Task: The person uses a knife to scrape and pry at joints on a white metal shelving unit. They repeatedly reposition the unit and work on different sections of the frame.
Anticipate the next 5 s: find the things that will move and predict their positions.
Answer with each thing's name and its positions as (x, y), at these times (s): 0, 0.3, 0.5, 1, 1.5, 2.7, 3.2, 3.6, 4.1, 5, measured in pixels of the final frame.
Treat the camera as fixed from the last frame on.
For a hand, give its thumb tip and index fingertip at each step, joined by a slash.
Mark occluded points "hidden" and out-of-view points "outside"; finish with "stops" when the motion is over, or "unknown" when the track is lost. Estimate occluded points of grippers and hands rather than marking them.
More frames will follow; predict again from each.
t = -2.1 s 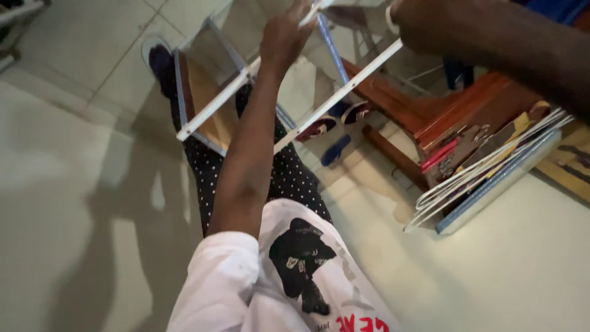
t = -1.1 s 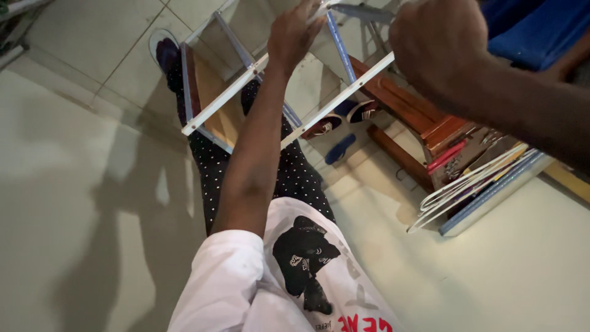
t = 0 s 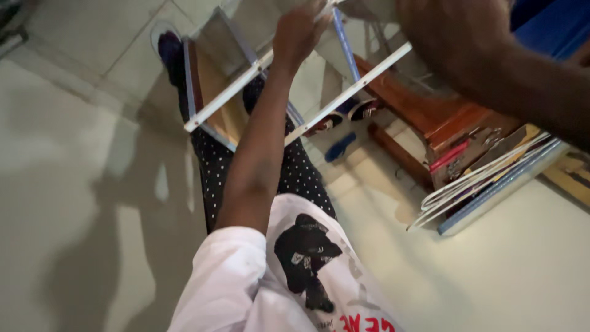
white metal shelving unit: (297, 66) (298, 66) (298, 68) (295, 64) (318, 70) (295, 47) (308, 54) (317, 58) (295, 74) (272, 57)
kitchen knife with black and white handle: (391, 23) (395, 26) (393, 20) (384, 13) (383, 38) (357, 6) (360, 26) (374, 25) (478, 111) hidden
left hand: (330, 14)/(321, 1) (332, 16)/(322, 2) (331, 18)/(323, 5) (331, 17)/(317, 2) (370, 35)/(371, 31) (345, 61)/(327, 34) (274, 116)/(258, 96) (271, 116)/(256, 95) (281, 115)/(269, 94) (294, 88)/(283, 100)
right hand: (430, 22)/(440, 1) (429, 70)/(423, 48) (421, 40)/(438, 27) (415, 56)/(432, 38) (407, 65)/(416, 31) (385, 24)/(397, 23) (385, 45)/(387, 22) (395, 53)/(400, 43) (464, 152)/(461, 141) (350, 167)/(336, 158)

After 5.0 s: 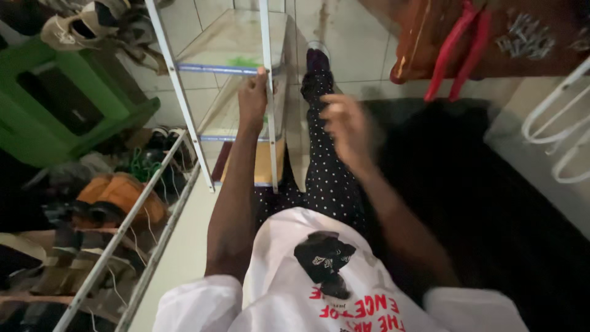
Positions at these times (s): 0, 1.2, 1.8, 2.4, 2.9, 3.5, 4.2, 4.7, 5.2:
white metal shelving unit: (226, 74) (236, 76) (241, 77) stops
left hand: (263, 75)/(272, 88) (273, 74)/(285, 86) (275, 72)/(288, 86) (275, 73)/(290, 85) (276, 74)/(290, 85) (278, 75)/(292, 88) (281, 75)/(287, 87) (282, 80)/(287, 91) (285, 80)/(285, 82)
right hand: (340, 112)/(333, 107) (277, 60)/(270, 66) (277, 64)/(269, 71) (278, 66)/(270, 75) (279, 66)/(270, 74) (279, 67)/(272, 80) (282, 70)/(276, 81) (286, 71)/(280, 79) (282, 63)/(280, 68)

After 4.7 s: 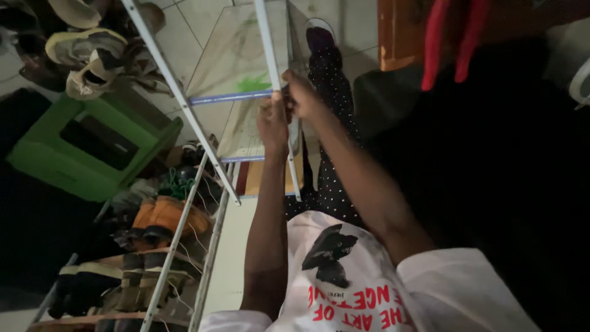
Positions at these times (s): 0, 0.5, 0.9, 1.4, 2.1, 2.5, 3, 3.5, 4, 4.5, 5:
white metal shelving unit: (238, 100) (239, 95) (242, 95) (245, 90) (251, 90) (249, 86) (255, 86) (255, 83) (238, 88) (243, 96) (254, 93)
kitchen knife with black and white handle: hidden hidden hidden hidden hidden hidden hidden hidden hidden outside (342, 170)
left hand: (277, 96)/(286, 104) (279, 96)/(283, 93) (278, 94)/(285, 91) (278, 93)/(286, 92) (282, 93)/(288, 90) (283, 89)/(290, 89) (285, 90)/(290, 87) (286, 89)/(289, 84) (283, 93)/(289, 93) (286, 88)/(294, 87) (295, 82)/(295, 73)
right hand: (284, 75)/(279, 84) (279, 62)/(279, 67) (284, 64)/(285, 68) (286, 59)/(287, 64) (289, 55)/(286, 64) (286, 50)/(284, 60) (292, 51)/(289, 61) (300, 52)/(296, 60) (404, 96)/(419, 71) outside (368, 201)/(372, 179)

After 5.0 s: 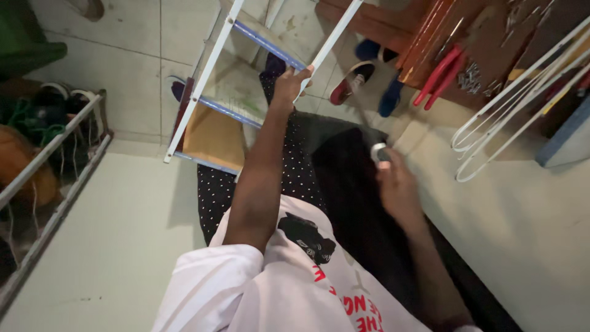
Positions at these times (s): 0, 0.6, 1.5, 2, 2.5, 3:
kitchen knife with black and white handle: (371, 134) (336, 124) (341, 126) (342, 89) (302, 13) (320, 118)
left hand: (312, 68)/(302, 65) (310, 68)/(302, 60) (305, 72)/(296, 61) (279, 114)/(267, 99) (241, 174)/(230, 169) (227, 174)/(222, 170)
right hand: (390, 159)/(389, 148) (357, 147)/(353, 130) (361, 145)/(358, 128) (357, 125)/(349, 123) (329, 56)/(324, 73) (328, 128)/(329, 121)

